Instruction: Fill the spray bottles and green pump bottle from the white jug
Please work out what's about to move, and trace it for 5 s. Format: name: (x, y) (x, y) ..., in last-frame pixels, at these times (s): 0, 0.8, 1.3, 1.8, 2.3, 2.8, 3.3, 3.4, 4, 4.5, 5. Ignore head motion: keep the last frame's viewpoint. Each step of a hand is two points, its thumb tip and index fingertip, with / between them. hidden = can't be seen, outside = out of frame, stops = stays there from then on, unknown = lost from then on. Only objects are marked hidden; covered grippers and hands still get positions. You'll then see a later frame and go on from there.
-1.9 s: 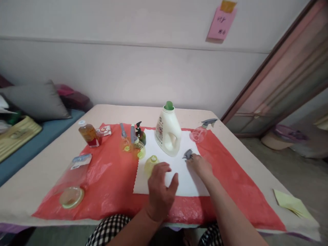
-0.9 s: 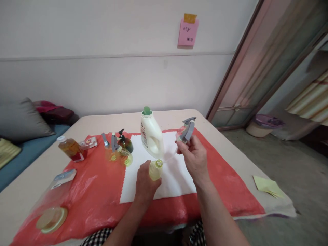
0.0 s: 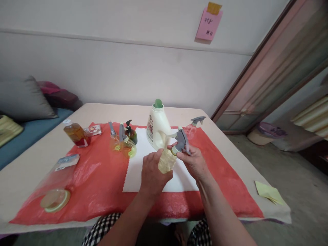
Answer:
yellow spray bottle: (167, 161) (170, 159) (177, 166) (179, 161) (173, 160) (177, 162) (204, 135) (202, 136) stops
gray trigger spray head: (181, 142) (188, 142) (206, 139) (210, 140) (203, 143) (204, 140) (219, 123) (216, 123) (215, 125) stops
gray trigger spray head: (122, 133) (122, 133) (122, 133) (122, 133) (122, 133) (122, 133) (122, 133) (122, 133) (122, 133) (121, 134) (145, 128)
left hand: (165, 169)/(163, 150) (170, 161)/(165, 148) (167, 155)/(172, 160) (178, 163)/(170, 155) (177, 165)/(164, 154) (176, 161)/(167, 156) (182, 177)/(178, 173) stops
right hand: (176, 153)/(174, 148) (175, 145)/(173, 145) (191, 143)/(184, 148) (196, 141)/(191, 145) (191, 142)/(186, 145) (196, 141)/(188, 145) (210, 122)/(210, 123) (207, 123)/(208, 124) (199, 143)/(202, 140) (124, 147)/(127, 138) (137, 134)/(143, 138)

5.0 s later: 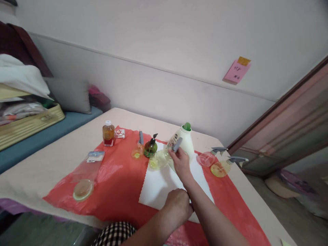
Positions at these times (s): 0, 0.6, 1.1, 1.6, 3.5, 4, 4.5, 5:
yellow spray bottle: (159, 160) (193, 190) (181, 193) (164, 178) (159, 178) stops
gray trigger spray head: (176, 145) (213, 173) (242, 174) (195, 181) hidden hidden hidden hidden
white jug with green spout: (183, 143) (183, 143) (183, 143) (183, 143) (225, 214) (220, 210) (214, 203) (213, 202)
left hand: (199, 204)/(193, 205) (199, 200)/(193, 178) (193, 199)/(187, 182) (170, 186)/(164, 165) (209, 201)/(202, 193) (190, 184)/(200, 188) (183, 179)/(197, 185) (182, 180)/(196, 184)
right hand: (168, 149)/(171, 153) (202, 177)/(198, 178) (234, 174)/(227, 176) (196, 188)/(197, 187) (243, 234)/(247, 229) unknown

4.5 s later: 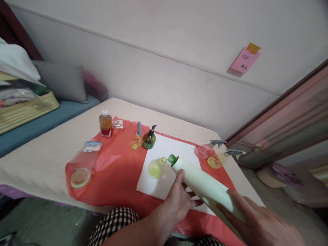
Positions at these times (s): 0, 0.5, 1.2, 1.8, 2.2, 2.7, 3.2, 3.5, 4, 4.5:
white jug with green spout: (209, 192) (209, 191) (208, 187) (208, 186) stops
right hand: (221, 211)/(225, 203) (222, 209)/(225, 200) (229, 201)/(225, 197) (230, 199)/(222, 190) (230, 198)/(221, 189) (233, 198)/(222, 188) stops

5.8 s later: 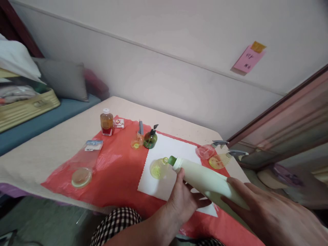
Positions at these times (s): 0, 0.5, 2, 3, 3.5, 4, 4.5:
right hand: (239, 199)/(229, 194) (239, 199)/(228, 191) (242, 202)/(231, 195) (233, 199)/(227, 188) (230, 200)/(227, 189) (237, 199)/(228, 188) (237, 199)/(227, 188)

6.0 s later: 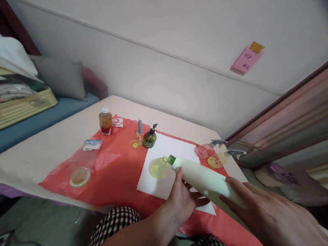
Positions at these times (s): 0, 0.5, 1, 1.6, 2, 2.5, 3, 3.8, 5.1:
yellow spray bottle: (157, 167) (157, 167) (157, 167) (157, 167) (157, 167) (156, 165) (167, 169) (180, 172) (177, 183)
gray trigger spray head: hidden hidden (191, 172) (190, 170) (189, 170) (242, 162) (250, 168) (214, 162) (209, 158)
white jug with green spout: (211, 184) (216, 192) (195, 158) (182, 137) stops
left hand: (180, 167)/(197, 172) (192, 174)/(191, 171) (201, 184)/(199, 185) (199, 190)/(199, 190) (173, 169)/(171, 163) (169, 174)/(165, 162) (178, 177)/(178, 163) (186, 181)/(185, 166) (201, 187)/(185, 164)

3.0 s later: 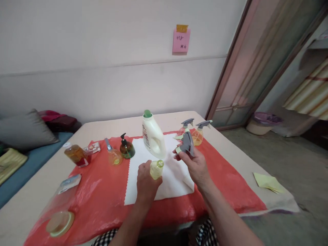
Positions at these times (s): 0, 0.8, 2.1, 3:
yellow spray bottle: (156, 170) (166, 168) (166, 179) (167, 173)
gray trigger spray head: (187, 143) (165, 151) (162, 148) (182, 140)
left hand: (156, 176)/(152, 162) (162, 176)/(158, 163) (172, 176)/(158, 161) (160, 164)/(168, 167)
right hand: (178, 152)/(177, 149) (164, 161)/(161, 157) (159, 158)/(159, 159) (179, 148)/(175, 150)

